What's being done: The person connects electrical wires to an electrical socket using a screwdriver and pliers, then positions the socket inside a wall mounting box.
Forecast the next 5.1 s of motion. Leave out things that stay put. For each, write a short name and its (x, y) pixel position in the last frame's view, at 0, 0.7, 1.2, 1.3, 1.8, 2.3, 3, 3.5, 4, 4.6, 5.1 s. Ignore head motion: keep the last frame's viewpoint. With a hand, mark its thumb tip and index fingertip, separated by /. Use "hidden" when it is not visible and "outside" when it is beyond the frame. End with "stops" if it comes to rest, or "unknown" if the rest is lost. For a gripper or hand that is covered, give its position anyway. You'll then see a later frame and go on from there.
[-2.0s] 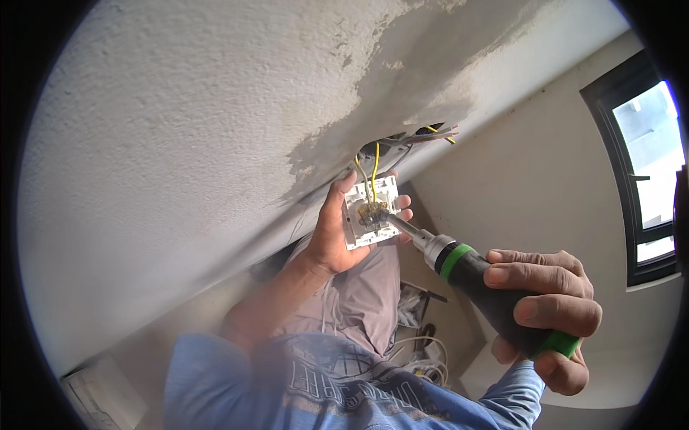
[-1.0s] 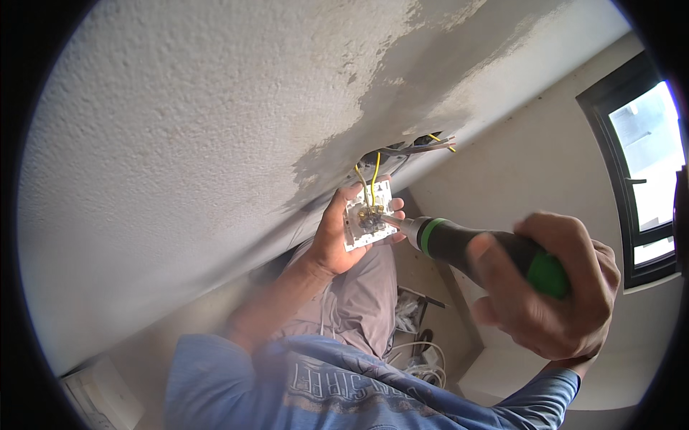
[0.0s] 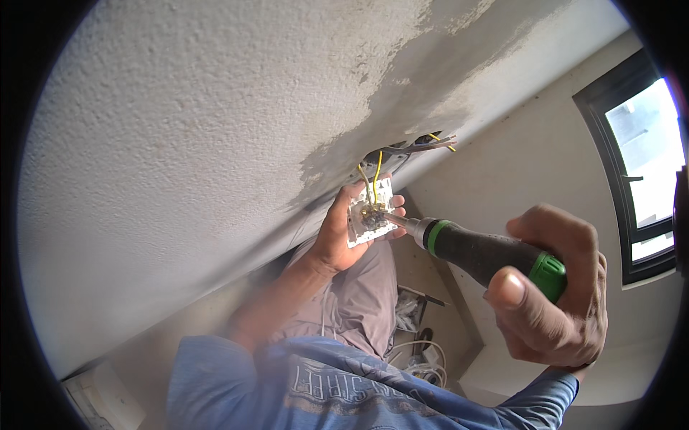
white electrical socket: (371, 213) (366, 210) (368, 212) (367, 210) (364, 208) (361, 206) (359, 210) (343, 204) stops
green and black screwdriver: (467, 248) (479, 262) (483, 279) (487, 268) (487, 267) (480, 267) (433, 312) (367, 340) stops
blue wire: hidden hidden hidden hidden hidden (408, 159) (408, 159) (408, 159) (407, 149) (408, 145) (407, 172)
grey and black wire pair: hidden hidden hidden hidden hidden hidden (407, 160) (407, 160) (407, 160) (412, 159) (420, 145)
left hand: (356, 179)/(389, 176) (351, 179)/(383, 174) (355, 182)/(385, 173) (353, 182)/(382, 173) (351, 181)/(379, 171) (350, 176)/(378, 169) (340, 172)/(380, 173) (303, 183)/(334, 178) (303, 204)/(316, 188) (308, 209)/(316, 192) (303, 199)/(311, 187)
right hand: (457, 309)/(464, 249) (467, 317)/(468, 261) (476, 310)/(471, 294) (483, 299)/(470, 287) (496, 289)/(491, 264) (478, 304)/(482, 258) (442, 325)/(442, 305) (371, 306)/(368, 306) (386, 172)/(390, 170) (395, 162)/(395, 155) (414, 142)/(401, 140)

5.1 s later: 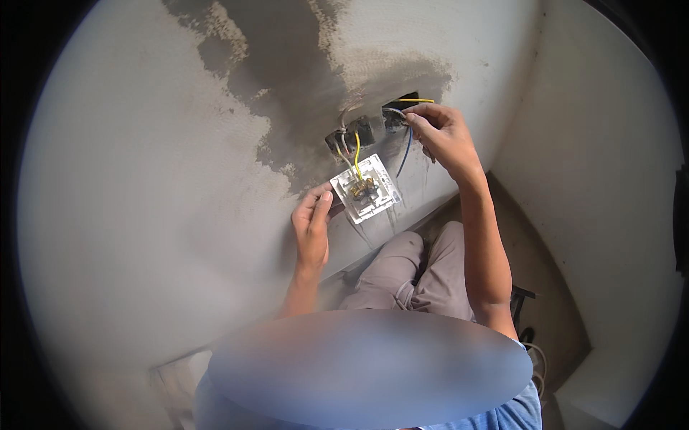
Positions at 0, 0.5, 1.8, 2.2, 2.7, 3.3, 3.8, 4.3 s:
brown wire: (342, 120) (342, 120) (336, 153) (336, 153) (334, 155) (337, 152) (340, 149) (355, 138)
left hand: (326, 194)/(336, 183) (324, 189)/(325, 176) (346, 163)/(348, 164) (356, 171)/(355, 170) (355, 174)/(354, 180) (355, 177)/(354, 183) (346, 183)/(349, 168) (342, 183)/(356, 173)
right hand: (409, 115)/(405, 118) (420, 135)/(413, 126) (341, 213)/(391, 158) (352, 209)/(388, 166) (349, 209)/(381, 171) stops

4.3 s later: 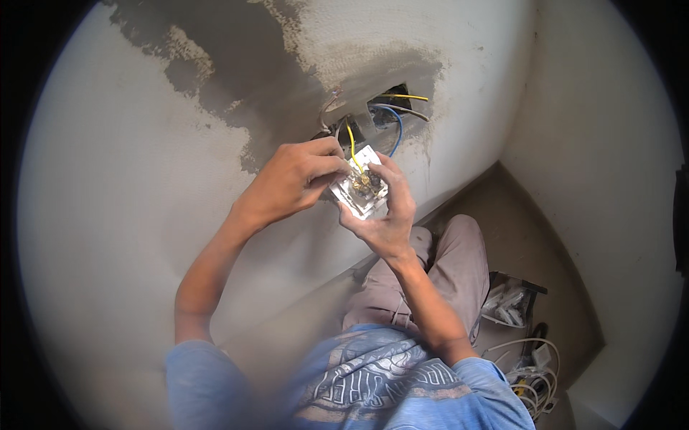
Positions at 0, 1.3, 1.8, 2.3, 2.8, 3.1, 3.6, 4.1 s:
wire stripper pliers: hidden (468, 376) (456, 379) (482, 272) (401, 208) (400, 206) (398, 206) (420, 200)
brown wire: (337, 134) hidden hidden hidden (384, 153) (384, 153) (384, 153) hidden
left hand: (335, 179)/(348, 169) (306, 133)/(325, 117) (332, 132)/(342, 125) (371, 157)/(387, 149) (370, 157)/(385, 150) (370, 158)/(386, 149) (370, 160)/(385, 149) (361, 161)/(380, 151)
right hand: (343, 205)/(372, 164) (510, 326)/(508, 329) (453, 378)/(462, 375) (463, 299)/(473, 281) (389, 234)/(392, 229) (387, 233)/(395, 225) (385, 232)/(393, 225) (401, 224)/(402, 224)

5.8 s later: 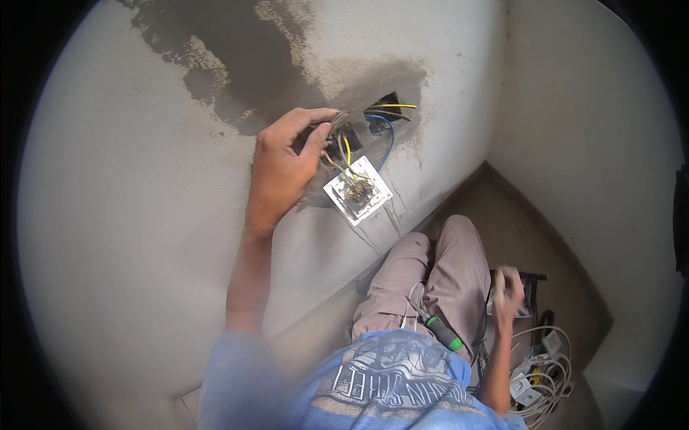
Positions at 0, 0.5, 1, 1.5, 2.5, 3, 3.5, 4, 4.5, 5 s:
white electrical socket: (357, 190) (357, 190) (359, 182) (361, 186) (368, 186) (370, 187) (370, 187) (371, 186) (367, 188) (365, 188)
grey wire: (337, 120) (338, 146) (339, 163) (345, 156) (337, 159) (347, 168) (332, 160) (331, 159) (333, 156) (334, 166)
left hand: (328, 127)/(335, 111) (318, 161)/(317, 147) (352, 203)/(342, 192) (350, 203)/(337, 190) (349, 191)/(344, 176) (350, 192)/(346, 180) (342, 189)/(340, 181) (341, 190)/(339, 182) (338, 191)/(345, 182) (322, 151)/(320, 134)
right hand: (498, 283)/(500, 278) (356, 152)/(354, 150) (357, 188)/(369, 187) (356, 192)/(374, 178) (364, 213)/(377, 156) (369, 213)/(380, 158) (369, 214)/(380, 159) (369, 215)/(379, 159) (363, 216)/(378, 160) (361, 214)/(377, 162)

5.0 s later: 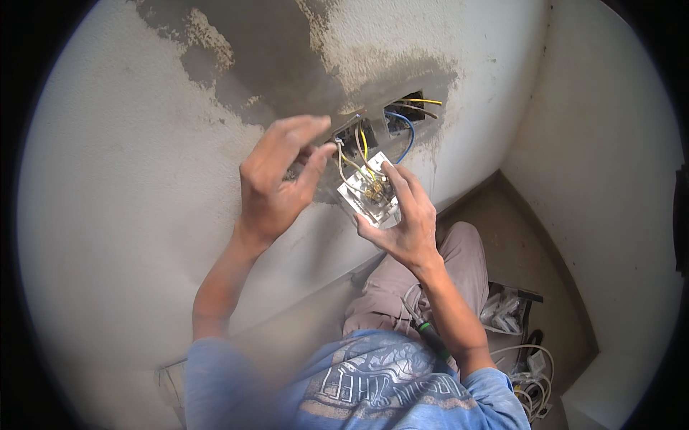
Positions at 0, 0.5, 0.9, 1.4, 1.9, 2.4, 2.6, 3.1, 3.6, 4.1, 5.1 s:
brown wire: (360, 145) (362, 149) hidden hidden hidden (341, 138) (341, 137) (344, 137) (344, 143) (351, 152) (345, 155)
left hand: (330, 149)/(330, 132) (350, 155)/(361, 131) (353, 175)/(371, 158) (346, 173)/(360, 163) (332, 187)/(358, 177) (334, 184)/(355, 176) (333, 184)/(353, 176) (334, 182)/(354, 175) (340, 186)/(358, 180) (337, 190)/(374, 175) (334, 173)/(369, 163)
right hand: (365, 216)/(388, 164) (361, 218)/(396, 156) (362, 217)/(399, 152) (364, 216)/(397, 151) (366, 215)/(396, 148) (364, 216)/(396, 149) (364, 216)/(395, 148) (363, 216)/(396, 149) (359, 214)/(393, 152) (362, 219)/(394, 157) (363, 180)/(355, 168)

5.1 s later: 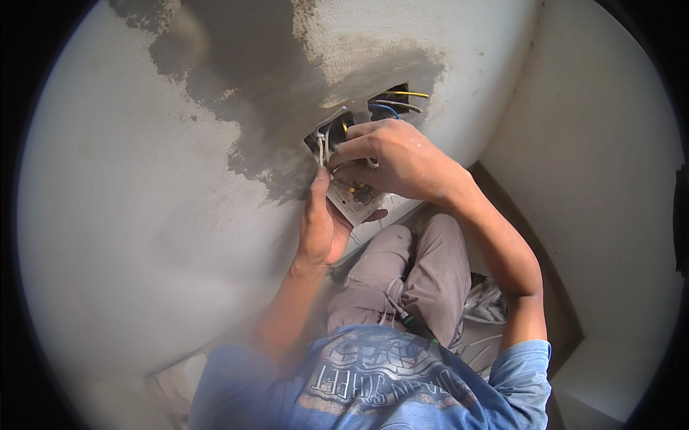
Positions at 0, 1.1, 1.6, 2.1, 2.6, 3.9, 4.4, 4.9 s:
white electrical socket: (355, 198) (353, 186) (354, 188) (353, 190) (312, 163) (359, 183) stops
green and black screwdriver: (411, 321) (411, 321) (411, 321) (411, 321) (411, 321) (519, 247) (445, 229) (429, 219)
left hand: (316, 168)/(352, 156) (322, 170)/(337, 158) (319, 174)/(334, 163) (317, 176)/(333, 166) (298, 152)/(301, 140) (331, 169)/(343, 157) (335, 169)/(342, 160) (335, 170)/(341, 164)
right hand: (347, 174)/(339, 162) (397, 178)/(396, 144) (438, 250)/(442, 228) (447, 312)/(452, 297) (495, 349)/(493, 351) (533, 306)/(562, 269) (476, 263)/(479, 246) (461, 266)/(461, 220)

